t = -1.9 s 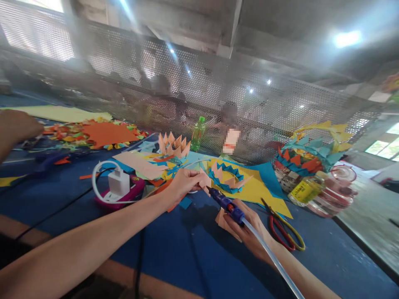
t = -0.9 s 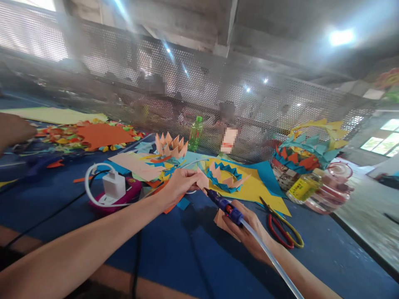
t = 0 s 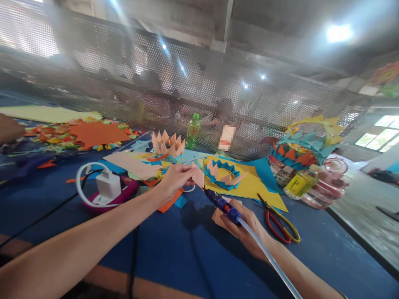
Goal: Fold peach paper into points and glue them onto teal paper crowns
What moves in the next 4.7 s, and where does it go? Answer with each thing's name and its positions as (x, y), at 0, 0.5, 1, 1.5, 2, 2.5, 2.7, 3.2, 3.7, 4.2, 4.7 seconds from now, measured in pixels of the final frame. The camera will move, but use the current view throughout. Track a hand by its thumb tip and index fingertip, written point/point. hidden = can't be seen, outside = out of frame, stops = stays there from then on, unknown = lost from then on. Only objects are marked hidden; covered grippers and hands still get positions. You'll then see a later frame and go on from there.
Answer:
blue hot glue gun: (224, 206) (224, 206) (271, 215) (369, 248) (367, 254) stops
folded peach paper point: (198, 177) (197, 175) (198, 175) (202, 175) (203, 175) (201, 173) (199, 170) (190, 152) (192, 153) (191, 155) (223, 196)
teal paper crown with peach points: (223, 174) (223, 174) (223, 174) (223, 174) (223, 174) (223, 174) (222, 173) (211, 181) (212, 184) (210, 184) (213, 221)
left hand: (200, 171)/(201, 175) (200, 169)/(199, 174) (202, 168)/(200, 172) (203, 170)/(202, 172) (206, 170)/(201, 172) (206, 167)/(202, 171) (204, 165)/(200, 168) (187, 145)/(186, 147) (188, 145)/(188, 149) (190, 147)/(190, 150) (224, 184)/(229, 196)
right hand: (223, 212)/(225, 218) (223, 214)/(225, 218) (277, 230)/(270, 212) (361, 257)/(366, 247) (369, 247)/(364, 238) (248, 187)/(243, 171) (234, 187)/(230, 168) (210, 182)/(203, 163) (218, 204)/(220, 191) (226, 197)/(222, 201) (214, 250)/(214, 238)

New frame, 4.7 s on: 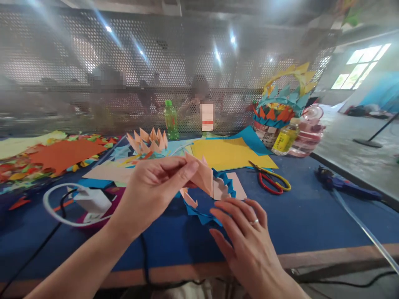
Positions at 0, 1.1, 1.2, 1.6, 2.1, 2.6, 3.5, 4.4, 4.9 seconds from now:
folded peach paper point: (201, 175) (212, 193) (213, 194) (213, 204) (214, 207) (215, 206) (215, 207) (217, 208) (215, 216)
teal paper crown with peach points: (208, 199) hidden hidden (213, 194) stops
left hand: (198, 164)/(208, 173) (216, 197)/(217, 195) (216, 197)/(217, 195) (215, 203)/(208, 212) (215, 207)/(211, 214) (215, 207)/(209, 216) (217, 202)/(205, 212) (231, 203)/(220, 211) (235, 200)/(221, 210)

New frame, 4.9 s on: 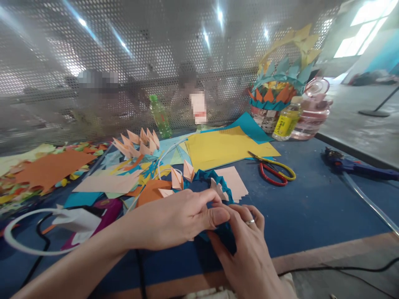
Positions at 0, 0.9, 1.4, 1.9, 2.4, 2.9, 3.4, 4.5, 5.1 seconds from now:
folded peach paper point: (210, 227) (208, 243) (202, 249) (203, 245) hidden hidden hidden hidden hidden
teal paper crown with peach points: (204, 200) (204, 207) (204, 216) (203, 217) (202, 154) (203, 149) stops
left hand: (230, 210)/(217, 220) (230, 207)/(227, 204) (222, 197)/(219, 190) unknown
right hand: (217, 222)/(214, 207) (213, 234)/(208, 218) (206, 250)/(204, 210) (211, 247)/(198, 215) (213, 177)/(204, 155) (192, 170)/(199, 143) (188, 178)/(180, 157) (190, 182)/(183, 161) (203, 164)/(188, 158)

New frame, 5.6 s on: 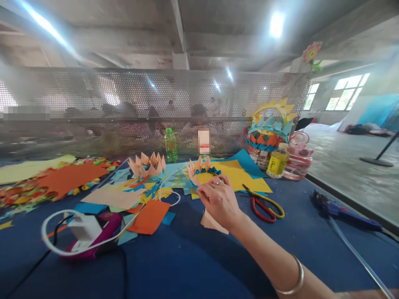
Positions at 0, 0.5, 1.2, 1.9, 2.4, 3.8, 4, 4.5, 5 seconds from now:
peach paper square: (214, 221) (214, 221) (214, 221) (225, 213) (223, 209) (221, 215) (221, 216) stops
right hand: (200, 189)/(201, 195) (209, 188)/(206, 192) (225, 178)/(220, 180) (223, 180)/(219, 181) (224, 179)/(220, 180) (223, 181)/(219, 181) (225, 180)/(220, 180) (220, 190)/(217, 181) (219, 186)/(218, 186)

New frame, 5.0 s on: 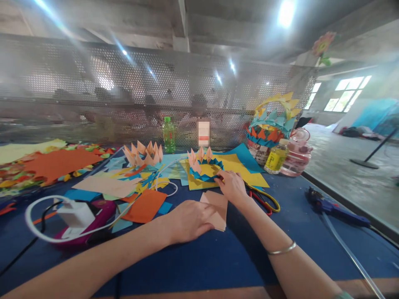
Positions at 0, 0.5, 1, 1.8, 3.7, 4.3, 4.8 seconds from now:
teal paper crown with peach points: (205, 168) (202, 162) (196, 171) (203, 154) (204, 165) stops
left hand: (213, 227)/(213, 223) (180, 167)/(186, 175) (177, 158)/(181, 160) (195, 158)/(190, 157) (195, 166)/(200, 167) (187, 160)/(191, 161) (194, 167)/(197, 167)
right hand: (217, 179)/(216, 179) (219, 175)/(217, 174) (212, 176)/(214, 170) (212, 169)/(209, 170) unknown

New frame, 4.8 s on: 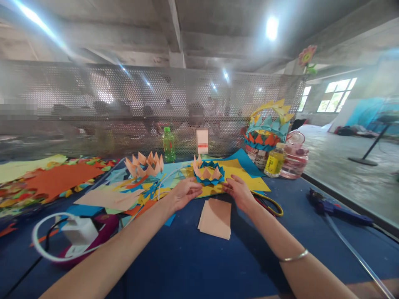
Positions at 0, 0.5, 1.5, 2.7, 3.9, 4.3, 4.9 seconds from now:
peach paper square: (216, 218) (216, 218) (216, 216) (213, 212) (195, 193) stops
right hand: (223, 181)/(230, 176) (214, 183)/(215, 181) (216, 183)/(216, 181) (222, 192)/(217, 194) (212, 187)/(216, 187) (213, 187)/(211, 182) (206, 191)/(210, 196)

